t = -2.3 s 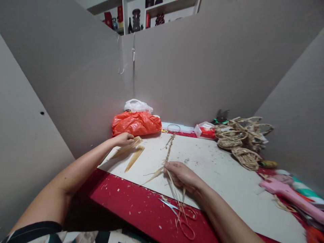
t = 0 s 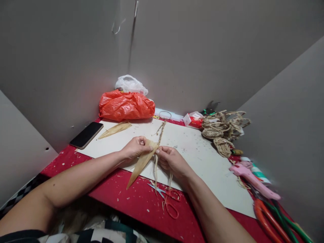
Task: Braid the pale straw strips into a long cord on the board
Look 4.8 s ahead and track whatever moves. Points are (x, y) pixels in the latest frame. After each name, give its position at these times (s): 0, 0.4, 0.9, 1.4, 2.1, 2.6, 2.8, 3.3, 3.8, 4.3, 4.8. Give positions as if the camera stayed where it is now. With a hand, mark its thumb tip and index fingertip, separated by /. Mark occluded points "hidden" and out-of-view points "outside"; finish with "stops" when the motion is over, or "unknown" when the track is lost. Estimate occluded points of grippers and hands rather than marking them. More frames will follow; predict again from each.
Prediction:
wide pale straw husk: (142, 163) (142, 163) (142, 164) (144, 166) (103, 112) (114, 134) stops
left hand: (156, 150)/(147, 146) (154, 150)/(146, 146) (155, 153)/(147, 147) (156, 153)/(149, 150) (119, 92)/(106, 86) (145, 139)/(146, 136) (163, 151)/(159, 158) (162, 150)/(156, 153) (160, 150)/(155, 150) stops
right hand: (156, 150)/(162, 156) (154, 150)/(160, 156) (153, 151)/(160, 157) (156, 150)/(162, 156) (154, 157)/(158, 160) (158, 154)/(163, 157) (158, 153)/(161, 158) (158, 154)/(165, 157) (159, 158)/(165, 160) (195, 148)/(201, 149) (162, 151)/(165, 155)

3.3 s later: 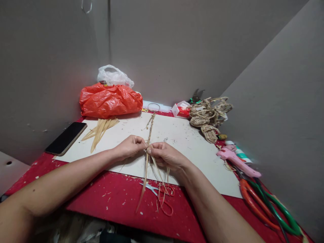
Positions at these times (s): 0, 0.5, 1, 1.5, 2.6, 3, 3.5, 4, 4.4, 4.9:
right hand: (147, 151)/(155, 154) (148, 155)/(155, 157) (184, 139)/(190, 140) (151, 148)/(155, 152) (152, 149)/(156, 154) (150, 150)/(150, 149) (149, 151)/(151, 161) (148, 152)/(147, 159) (144, 153)/(144, 149) (160, 138)/(158, 141)

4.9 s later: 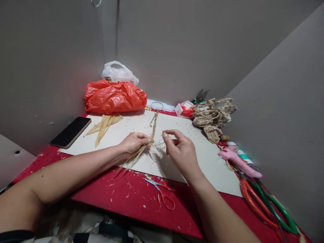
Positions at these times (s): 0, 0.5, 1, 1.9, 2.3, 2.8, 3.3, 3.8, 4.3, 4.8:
left hand: (153, 141)/(152, 144) (154, 142)/(152, 143) (151, 141)/(153, 145) (146, 152)/(146, 151) (157, 166)/(151, 167) (153, 146)/(153, 151) (153, 144)/(146, 148) (154, 146)/(149, 150) (151, 147)/(149, 152) (153, 149)/(148, 151)
right hand: (165, 134)/(163, 137) (149, 141)/(150, 149) (150, 142)/(154, 148) (148, 146)/(158, 153) (149, 146)/(152, 151) (153, 145)/(154, 150) (149, 147)/(152, 153) (152, 149)/(151, 155) (154, 149)/(154, 157) (148, 160)/(155, 172)

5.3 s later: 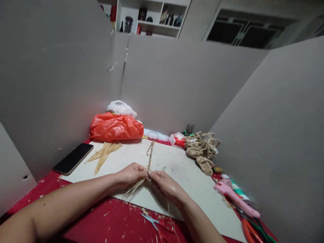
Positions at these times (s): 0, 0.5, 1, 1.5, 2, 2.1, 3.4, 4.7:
braided straw cord: (149, 164) (148, 168) (145, 171) (149, 169) (151, 167) (151, 167) (150, 166) (148, 166)
thin straw strip: hidden hidden hidden hidden (113, 145) (116, 147) (129, 187) hidden
left hand: (151, 176)/(148, 181) (142, 178)/(140, 183) (142, 192)/(143, 188) (139, 157)/(135, 163) (116, 147)/(113, 147) (123, 147)/(121, 146) (149, 178)/(144, 176) (143, 174)/(143, 174)
right hand: (146, 171)/(150, 184) (147, 177)/(151, 184) (144, 179)/(153, 187) (149, 176)/(151, 181) (150, 174)/(151, 180) (150, 174)/(151, 179) (149, 173)/(156, 179) (150, 173)/(150, 178)

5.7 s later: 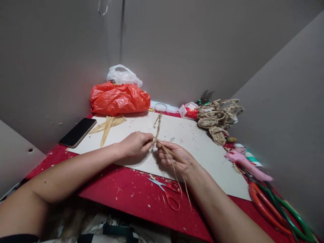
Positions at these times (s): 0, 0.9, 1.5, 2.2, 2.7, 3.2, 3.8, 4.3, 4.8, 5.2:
left hand: (151, 144)/(150, 149) (156, 146)/(152, 147) (157, 145)/(153, 148) (155, 145)/(153, 144) (154, 146)/(150, 145) (154, 148)/(152, 145) (156, 144)/(153, 144) (156, 145)/(154, 148) (158, 149)/(155, 151) (155, 149)/(154, 153)
right hand: (157, 143)/(161, 147) (154, 145)/(161, 151) (155, 149)/(161, 155) (155, 146)/(164, 153) (153, 148)/(162, 153) (154, 147)/(163, 153) (154, 147)/(164, 153) (155, 148)/(164, 154) (155, 152)/(156, 159) (158, 152)/(160, 160)

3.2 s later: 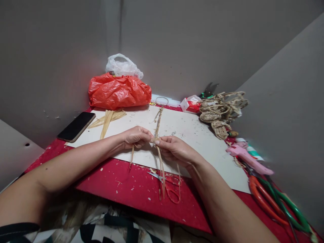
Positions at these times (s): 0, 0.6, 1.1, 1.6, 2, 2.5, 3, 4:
left hand: (154, 142)/(152, 140) (156, 139)/(154, 138) (157, 139)/(154, 142) (158, 143)/(156, 146) (155, 143)/(154, 148) (155, 145)/(155, 146) stops
right hand: (155, 142)/(163, 147) (154, 142)/(165, 148) (155, 142)/(165, 148) (156, 147)/(157, 154) (158, 147)/(161, 155) (152, 152)/(155, 161) (160, 137)/(163, 151) (153, 141)/(159, 148)

